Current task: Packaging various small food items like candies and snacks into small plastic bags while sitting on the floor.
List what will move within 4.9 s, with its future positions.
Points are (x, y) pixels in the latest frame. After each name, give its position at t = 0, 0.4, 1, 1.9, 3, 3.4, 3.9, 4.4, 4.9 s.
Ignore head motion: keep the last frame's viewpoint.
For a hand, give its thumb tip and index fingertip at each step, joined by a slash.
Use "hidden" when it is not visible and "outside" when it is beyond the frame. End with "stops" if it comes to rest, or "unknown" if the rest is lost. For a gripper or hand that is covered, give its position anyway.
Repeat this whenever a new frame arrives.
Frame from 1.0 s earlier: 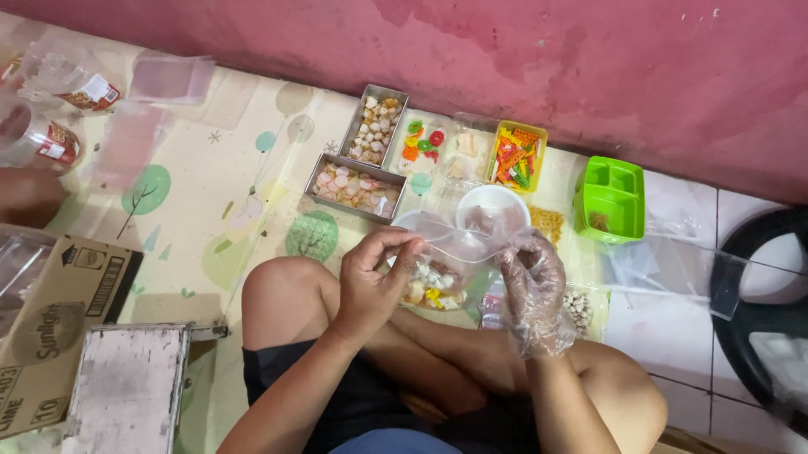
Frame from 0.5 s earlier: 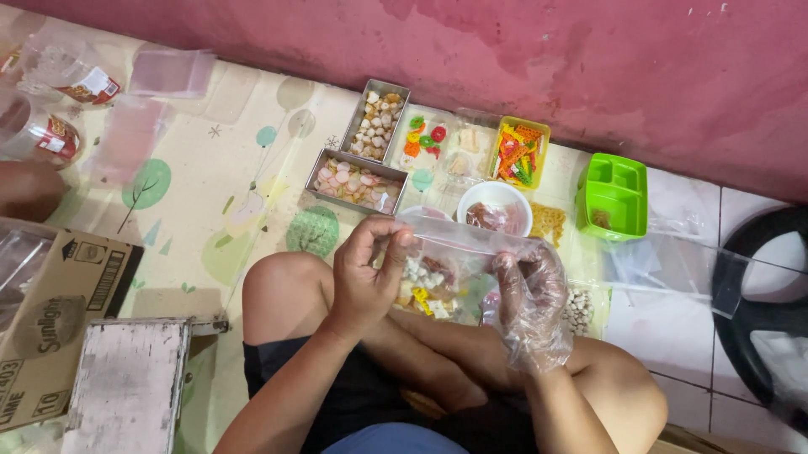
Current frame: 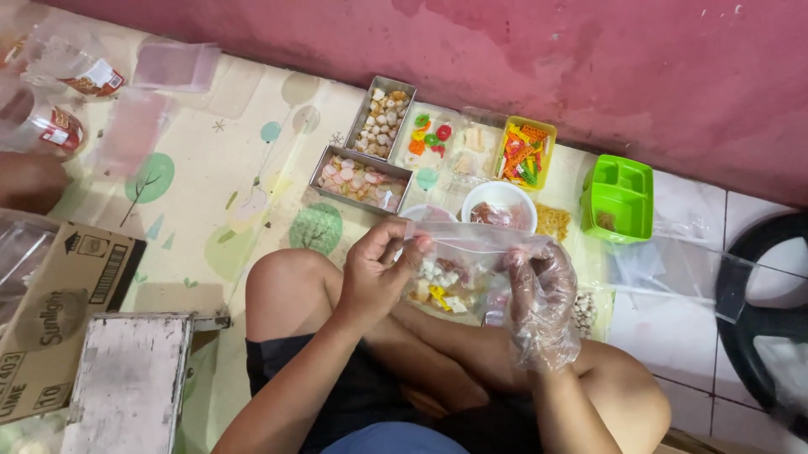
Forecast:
clear zip bag of snacks: (454, 269) (457, 269) (461, 275) (449, 274) (461, 298) (459, 305) (439, 299) (428, 289) (420, 287)
left hand: (426, 243)/(423, 239) (425, 250)/(421, 245) (427, 254)/(426, 245) (403, 241)/(417, 228) (453, 384)/(453, 253) (456, 380)/(450, 247) (438, 361)/(439, 251) (415, 352)/(440, 262) (391, 336)/(441, 270)
right hand: (516, 249)/(510, 260) (502, 261)/(505, 259) (511, 261)/(521, 262) (514, 246)/(509, 263) (496, 274)/(497, 252) (520, 262)/(531, 245) (461, 294)/(465, 291) (452, 282)/(452, 271) (449, 271)/(456, 257)

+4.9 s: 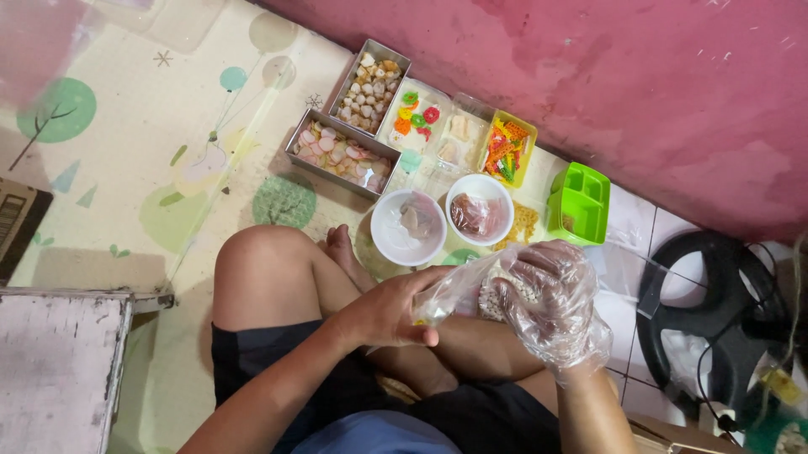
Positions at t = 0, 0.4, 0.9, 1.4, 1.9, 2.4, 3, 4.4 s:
clear zip bag of snacks: (457, 290) (455, 290) (457, 290) (450, 303) (448, 303) (454, 312) (457, 322) (456, 293)
left hand: (438, 347)/(460, 268) (433, 347)/(458, 271) (433, 340)/(456, 272) (435, 360)/(441, 254) (438, 363)/(436, 245) (435, 357)/(441, 249) (447, 371)/(468, 276) (415, 271)/(446, 266)
right hand: (491, 276)/(511, 265) (489, 277)/(513, 266) (494, 278)/(513, 270) (499, 325)/(500, 304) (493, 336)/(475, 292) (469, 341)/(453, 294) (502, 352)/(469, 314) (532, 272)/(534, 280)

